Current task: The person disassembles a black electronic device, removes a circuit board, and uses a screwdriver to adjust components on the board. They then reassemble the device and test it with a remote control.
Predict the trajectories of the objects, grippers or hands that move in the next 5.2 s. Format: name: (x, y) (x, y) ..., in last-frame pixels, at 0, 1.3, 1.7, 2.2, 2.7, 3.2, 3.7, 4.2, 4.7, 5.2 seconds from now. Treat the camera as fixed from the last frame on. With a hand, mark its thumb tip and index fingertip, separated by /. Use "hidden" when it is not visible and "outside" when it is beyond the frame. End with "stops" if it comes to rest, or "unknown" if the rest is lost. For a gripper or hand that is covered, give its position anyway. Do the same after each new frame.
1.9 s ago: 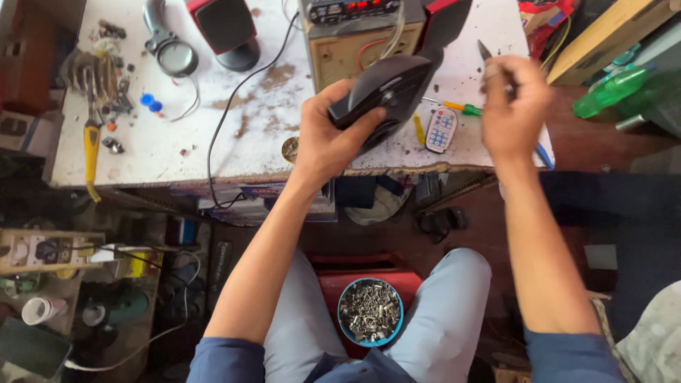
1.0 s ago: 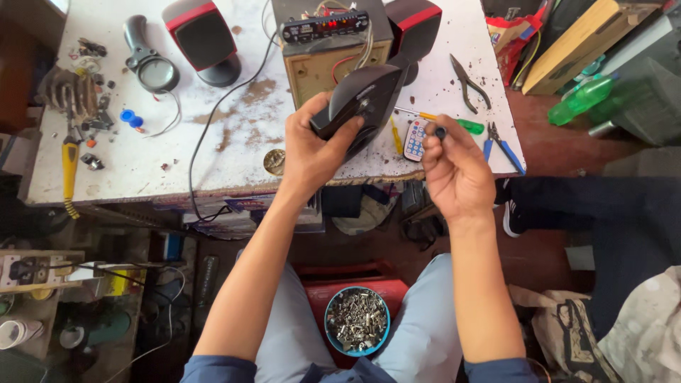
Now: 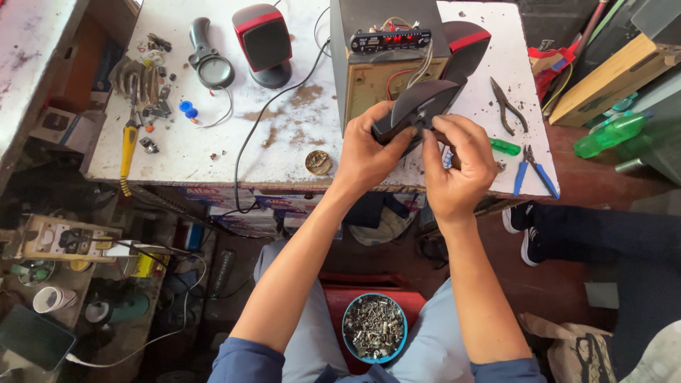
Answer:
black plastic speaker front panel: (417, 110) (420, 108) (419, 109) (422, 110) (419, 113) (438, 125) (446, 134) (446, 144) (437, 145) (437, 145)
small circuit board with blue LED: hidden hidden hidden hidden hidden (372, 151) (372, 151) (376, 153) (381, 172) (382, 172)
left hand: (410, 130)/(407, 116) (411, 129)/(410, 117) (409, 132)/(408, 122) (412, 131)/(412, 117) (410, 135)/(407, 120) (442, 174)/(426, 109) (478, 178)/(447, 124) (374, 173)/(365, 149) (365, 176)/(364, 172) (366, 179)/(365, 175)
right hand: (426, 133)/(437, 118) (431, 124)/(434, 122) (424, 125)/(433, 112) (431, 112)/(436, 127) (428, 118)/(431, 133) (461, 116)/(452, 132) (449, 185)/(461, 153) (437, 175)/(462, 150) (383, 187)/(373, 198) (380, 188)/(383, 185)

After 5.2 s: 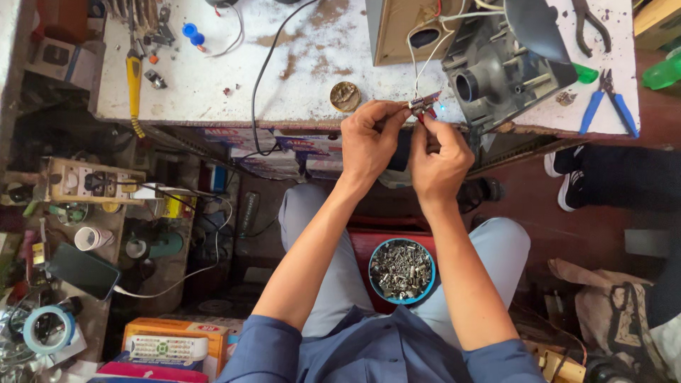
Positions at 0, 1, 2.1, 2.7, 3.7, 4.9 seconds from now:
right hand: (421, 123)/(424, 119) (431, 116)/(416, 129) (454, 106)/(439, 117) (436, 103)/(418, 117) (429, 106)/(419, 118) (438, 103)/(416, 120)

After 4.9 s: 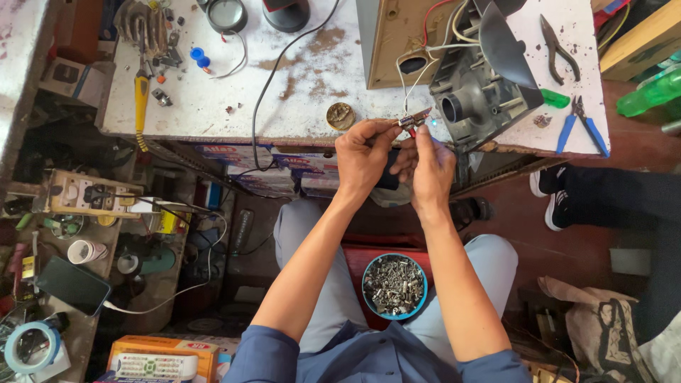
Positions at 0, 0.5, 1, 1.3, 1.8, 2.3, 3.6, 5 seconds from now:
right hand: (426, 129)/(406, 144) (423, 132)/(404, 145) (422, 132)/(404, 145) (425, 132)/(405, 145) (423, 131)/(404, 144) (423, 131)/(405, 143) (422, 133)/(407, 143) (413, 135)/(412, 137)

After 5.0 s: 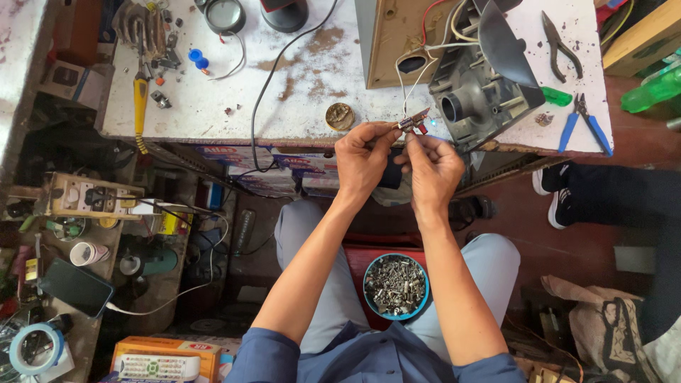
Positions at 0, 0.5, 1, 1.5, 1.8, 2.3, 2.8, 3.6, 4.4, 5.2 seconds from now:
small circuit board with blue LED: (413, 121) (414, 122) (413, 123) (413, 121) (410, 128) (409, 133) (403, 133) stops
left hand: (395, 132)/(395, 128) (395, 132)/(395, 128) (395, 132)/(394, 128) (396, 133)/(395, 128) (390, 134)/(396, 129) (389, 129)/(403, 117) (384, 131)/(405, 124) stops
right hand: (412, 136)/(411, 138) (418, 132)/(408, 145) (421, 131)/(407, 147) (420, 134)/(407, 144) (425, 135)/(412, 148) (406, 148)/(425, 141) (409, 146)/(412, 138) (403, 142)/(418, 138) (404, 143)/(417, 136) (405, 148)/(409, 144)

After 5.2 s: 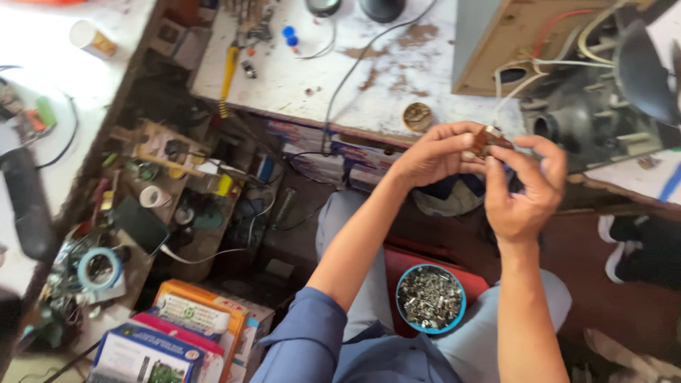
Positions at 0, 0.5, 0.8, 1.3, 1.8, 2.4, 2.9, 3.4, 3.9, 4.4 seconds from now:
right hand: (491, 158)/(497, 154) (492, 158)/(510, 149) (493, 157)/(512, 145) (486, 157)/(512, 152) (492, 158)/(499, 150) (491, 158)/(512, 147) (493, 153)/(507, 152) (489, 154)/(513, 149) (501, 170)/(499, 159) (498, 169)/(507, 166)

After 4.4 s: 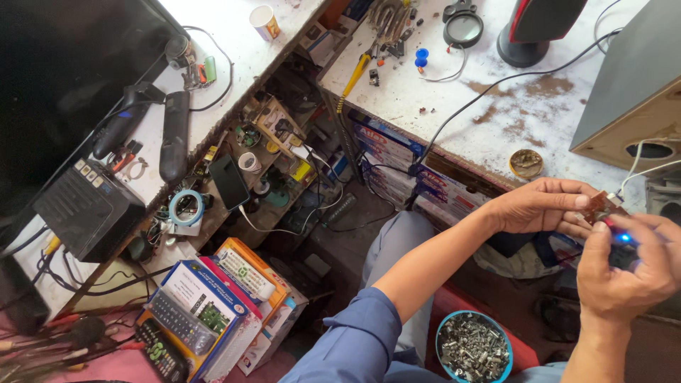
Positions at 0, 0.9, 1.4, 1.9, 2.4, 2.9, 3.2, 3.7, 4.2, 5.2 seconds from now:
right hand: (605, 233)/(616, 233) (603, 222)/(624, 225) (601, 212)/(617, 213) (598, 210)/(631, 215) (605, 216)/(635, 210) (607, 213)/(617, 211) (603, 209)/(627, 214) (605, 217)/(640, 210) (604, 212)/(627, 214) (607, 218)/(635, 211)

